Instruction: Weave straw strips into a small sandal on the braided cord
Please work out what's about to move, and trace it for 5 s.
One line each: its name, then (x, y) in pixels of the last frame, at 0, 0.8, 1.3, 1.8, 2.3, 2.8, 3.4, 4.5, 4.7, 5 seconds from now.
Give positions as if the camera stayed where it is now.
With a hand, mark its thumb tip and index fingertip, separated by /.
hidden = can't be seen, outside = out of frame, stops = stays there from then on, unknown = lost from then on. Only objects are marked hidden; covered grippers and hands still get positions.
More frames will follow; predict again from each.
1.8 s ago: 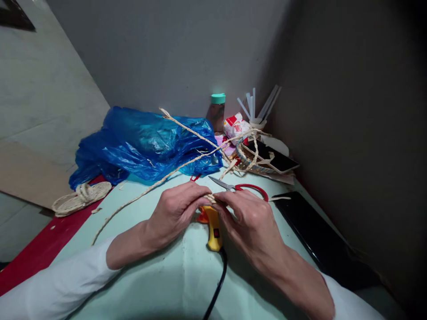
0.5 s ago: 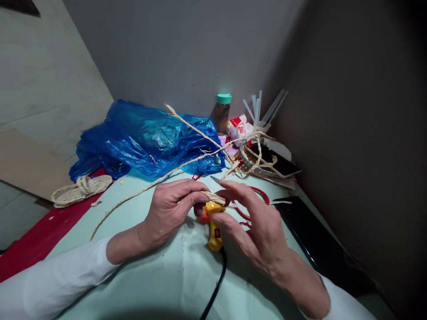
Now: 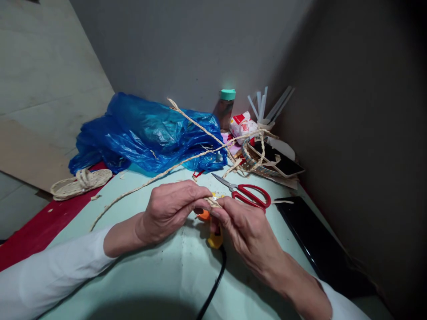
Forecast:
small woven straw sole: (213, 202) (211, 195) (219, 189) (228, 179) (216, 190) (210, 193) (215, 188) (214, 213) (217, 204) (212, 209)
left hand: (208, 202)/(216, 199) (212, 188)/(212, 201) (218, 190)/(222, 192) (191, 162)/(185, 168) (206, 178)/(213, 179) (213, 190)/(208, 196) (205, 175)/(198, 190) (218, 213)/(221, 226) (219, 205)/(223, 223) (209, 217)/(211, 236)
right hand: (216, 210)/(213, 227) (215, 199)/(204, 214) (220, 198)/(214, 220) (232, 186)/(227, 202) (216, 197)/(213, 220) (211, 201)/(203, 219) (216, 197)/(211, 214) (218, 206)/(207, 203) (219, 199)/(214, 201) (212, 206)/(208, 208)

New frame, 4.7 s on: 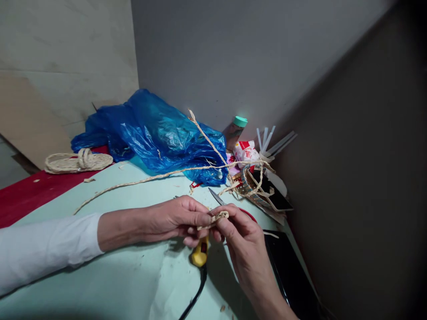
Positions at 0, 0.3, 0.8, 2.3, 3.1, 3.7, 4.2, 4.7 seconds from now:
small woven straw sole: (215, 220) (208, 223) (209, 225) (209, 220) (235, 206) (215, 215) (212, 226) (208, 227)
left hand: (218, 221)/(216, 240) (204, 231)/(201, 251) (205, 233)/(193, 244) (196, 226)/(191, 238) (200, 215)/(196, 224) (212, 221)/(198, 239) (208, 228)/(191, 240) (211, 228)/(196, 239)
right hand: (217, 216)/(211, 216) (209, 220)/(204, 222) (200, 234)/(199, 225) (199, 223)/(200, 223) (231, 205)/(228, 214) (208, 219)/(208, 229) (204, 227)/(203, 225) (204, 233)/(198, 226)

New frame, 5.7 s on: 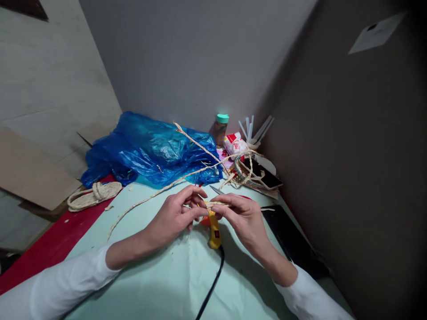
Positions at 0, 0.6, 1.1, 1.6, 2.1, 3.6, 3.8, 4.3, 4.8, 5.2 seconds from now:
small woven straw sole: (213, 205) (211, 199) (210, 198) (216, 194) (214, 195) (211, 203) (211, 203) (210, 201) (207, 205) (206, 205)
left hand: (209, 207)/(207, 199) (199, 201)/(203, 200) (197, 202)/(202, 199) (197, 195)/(200, 197) (196, 195)/(194, 201) (198, 203)/(210, 204) (201, 203)/(207, 212) (207, 204)/(200, 216) (205, 207)/(202, 219) (203, 206)/(201, 219)
right hand: (212, 205)/(210, 205) (207, 201)/(204, 195) (210, 201)/(208, 197) (213, 196)/(213, 192) (211, 196)/(211, 194) (208, 204)/(206, 205) (208, 205)/(206, 205) (208, 204)/(205, 203) (210, 200)/(208, 206) (211, 196)/(207, 203)

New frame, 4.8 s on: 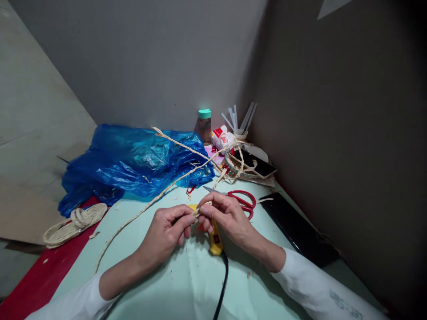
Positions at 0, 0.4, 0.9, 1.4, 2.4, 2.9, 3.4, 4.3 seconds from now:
small woven straw sole: (198, 212) (198, 211) (193, 198) (172, 175) (147, 165) (86, 138) (111, 147) (185, 184)
long braided straw cord: (179, 180) (179, 180) (179, 180) (205, 165) (188, 177) (156, 203) (159, 192) (182, 171)
left hand: (197, 214)/(197, 228) (195, 213)/(196, 228) (187, 202)/(186, 217) (170, 182)/(169, 193) (148, 168)/(151, 178) (94, 147)/(99, 157) (114, 156)/(119, 168) (180, 189)/(182, 202)
right hand: (200, 206)/(200, 213) (201, 202)/(199, 209) (214, 184)/(207, 182) (237, 158)/(241, 155) (211, 145)/(210, 144) (165, 186)/(164, 184) (170, 180)/(171, 183) (208, 182)/(187, 165)

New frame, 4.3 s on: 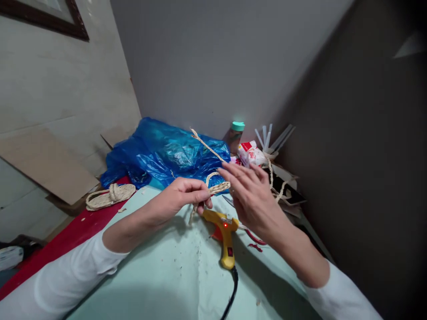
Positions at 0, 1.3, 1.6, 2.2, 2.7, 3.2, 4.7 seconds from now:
small woven straw sole: (219, 188) (261, 171) (253, 182) (236, 199) (237, 201) (233, 194) (232, 186)
long braided straw cord: (211, 175) (229, 167) (229, 163) (279, 244) (283, 248) (290, 251) (268, 270)
left hand: (215, 192)/(212, 205) (222, 180)/(227, 186) (223, 179)/(226, 184) (233, 198)/(250, 196) (236, 205)/(252, 199) (233, 205)/(239, 215) (229, 193)/(235, 177)
right hand: (236, 192)/(220, 171) (261, 173)/(253, 170) (254, 182)/(246, 181) (237, 200)/(228, 203) (237, 203)/(234, 205) (241, 194)/(231, 179) (243, 190)/(233, 192)

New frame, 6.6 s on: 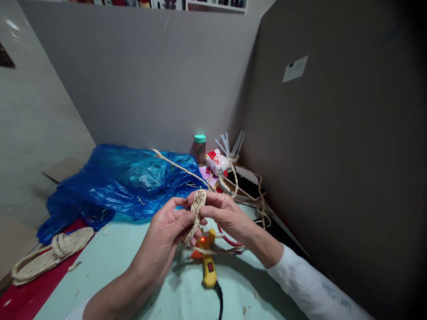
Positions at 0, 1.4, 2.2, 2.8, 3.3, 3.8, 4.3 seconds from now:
small woven straw sole: (198, 204) (205, 226) (207, 220) (202, 208) (196, 210) (186, 218) (190, 232)
long braided straw cord: (223, 252) (228, 260) (224, 254) (217, 245) (213, 248) (211, 241) (241, 236)
left hand: (200, 208)/(195, 204) (207, 241)/(212, 246) (209, 228)/(210, 242) (204, 214)/(203, 227) (195, 214)/(194, 226) (185, 224)/(185, 234) (189, 240)/(191, 251)
right hand: (197, 210)/(188, 204) (205, 236)/(191, 231) (212, 218)/(202, 210) (203, 207)/(200, 198) (210, 201)/(202, 198) (200, 216)/(194, 214) (189, 232)/(188, 233)

